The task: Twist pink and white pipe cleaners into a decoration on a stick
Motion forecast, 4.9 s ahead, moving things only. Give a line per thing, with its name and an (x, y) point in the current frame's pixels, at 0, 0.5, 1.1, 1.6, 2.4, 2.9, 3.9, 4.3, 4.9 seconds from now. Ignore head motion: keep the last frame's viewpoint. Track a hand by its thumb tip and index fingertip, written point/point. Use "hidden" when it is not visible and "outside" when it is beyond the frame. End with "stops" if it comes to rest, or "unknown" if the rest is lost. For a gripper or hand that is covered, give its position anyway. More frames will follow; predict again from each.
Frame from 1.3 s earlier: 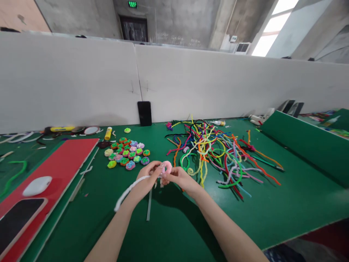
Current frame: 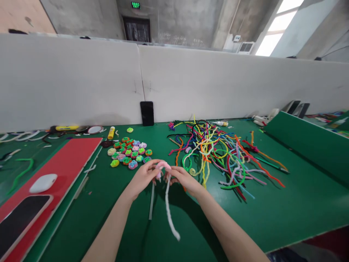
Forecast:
left hand: (161, 168)/(164, 162) (160, 165)/(164, 162) (161, 166)/(164, 163) (159, 163)/(161, 158) (162, 165)/(163, 160) (160, 164)/(159, 161) (154, 158)/(157, 168) (161, 168)/(160, 171) (162, 167)/(158, 179)
right hand: (167, 169)/(165, 175) (168, 167)/(165, 173) (165, 169)/(163, 178) (164, 170)/(165, 182) (165, 169)/(163, 177) (164, 170)/(166, 181) (170, 163)/(169, 171) (170, 164)/(170, 172) (169, 167)/(170, 174)

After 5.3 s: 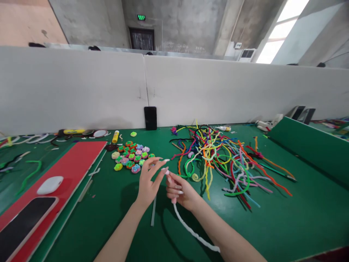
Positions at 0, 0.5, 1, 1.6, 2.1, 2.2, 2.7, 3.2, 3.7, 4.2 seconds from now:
pink and white twisted pipe cleaners: (173, 195) (168, 183) (164, 177) (161, 183) (165, 180) (166, 179) (165, 176) (166, 175) (168, 178) (163, 177)
left hand: (163, 170)/(166, 163) (159, 165)/(162, 164) (152, 163)/(155, 165) (151, 165)/(153, 169) (153, 164)/(155, 165) (154, 164)/(156, 165) (154, 163)/(157, 164) (157, 163)/(158, 164) (151, 161)/(153, 161) (141, 158)/(142, 157)
right hand: (170, 172)/(172, 182) (168, 173)/(161, 180) (166, 179)/(160, 183) (162, 189)/(157, 190) (161, 186)/(167, 186) (162, 185)/(169, 183) (167, 175)/(163, 180) (167, 174)/(163, 176) (172, 169)/(163, 173) (164, 181)/(162, 181)

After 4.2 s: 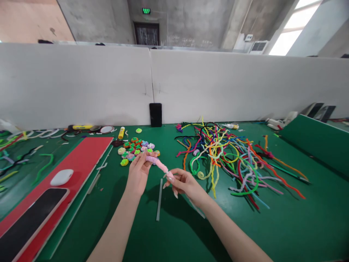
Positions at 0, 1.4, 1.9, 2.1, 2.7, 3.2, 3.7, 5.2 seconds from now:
pink and white twisted pipe cleaners: (168, 174) (168, 175) (168, 176) (168, 176) (168, 175) (165, 177) (164, 173) (171, 185)
left hand: (147, 154)/(148, 153) (147, 153)/(148, 154) (148, 154)/(150, 154) (149, 154)/(151, 154) (148, 153)/(150, 153) (148, 156)/(158, 154) (149, 155)/(151, 153) (174, 173)/(173, 188)
right hand: (170, 178)/(167, 177) (171, 177)/(170, 177) (172, 172)/(171, 183) (173, 172)/(171, 182) (170, 176)/(168, 179) (168, 178)/(166, 180) (168, 176)/(166, 178) (177, 175)/(174, 162)

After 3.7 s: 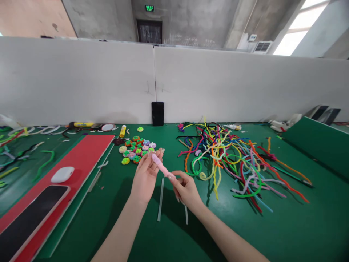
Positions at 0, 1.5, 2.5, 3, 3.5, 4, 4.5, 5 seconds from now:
pink and white twisted pipe cleaners: (166, 173) (173, 186) (170, 161) (168, 158) (167, 158) (153, 160) (157, 153) (153, 160)
left hand: (151, 155)/(153, 152) (177, 173)/(175, 188) (174, 172)/(177, 176) (176, 168)/(179, 173) (174, 168)/(178, 172) (167, 166)/(169, 169) (165, 163)/(169, 161) (157, 158)/(160, 153)
right hand: (170, 176)/(168, 178) (179, 175)/(177, 162) (167, 159)/(161, 165) (162, 142)/(161, 151) (158, 138)/(160, 149) (154, 162)/(155, 166) (156, 151)/(158, 161) (166, 158)/(161, 166)

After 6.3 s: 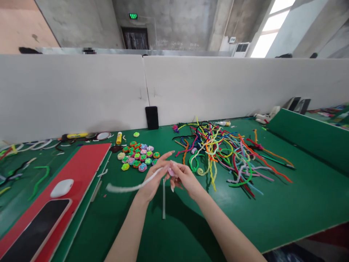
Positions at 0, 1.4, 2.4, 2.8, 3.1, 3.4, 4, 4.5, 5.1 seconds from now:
pink and white twisted pipe cleaners: (166, 170) (169, 175) (173, 178) (171, 181) (159, 176) (161, 179) (169, 170) (171, 172) (172, 178)
right hand: (172, 164)/(169, 174) (173, 171)/(167, 164) (170, 169)/(175, 182) (167, 172)/(175, 183) (167, 173)/(165, 178) (166, 171)/(165, 177) (173, 168)/(172, 175) stops

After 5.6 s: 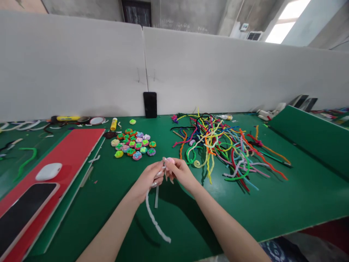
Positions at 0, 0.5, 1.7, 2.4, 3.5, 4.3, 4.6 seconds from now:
pink and white twisted pipe cleaners: (164, 168) (162, 168) (164, 163) (174, 164) (163, 166) (164, 163) (166, 160)
left hand: (164, 162)/(164, 171) (163, 166)/(161, 169) (162, 162)/(159, 157) (177, 194)/(192, 187) (160, 161)/(161, 166) (145, 156)/(153, 156) (159, 163)/(161, 171)
right hand: (166, 162)/(166, 170) (162, 171)/(161, 165) (167, 160)/(165, 160) (173, 156)/(166, 156) (171, 160)/(166, 164) (178, 151)/(174, 162) (179, 150)/(174, 164)

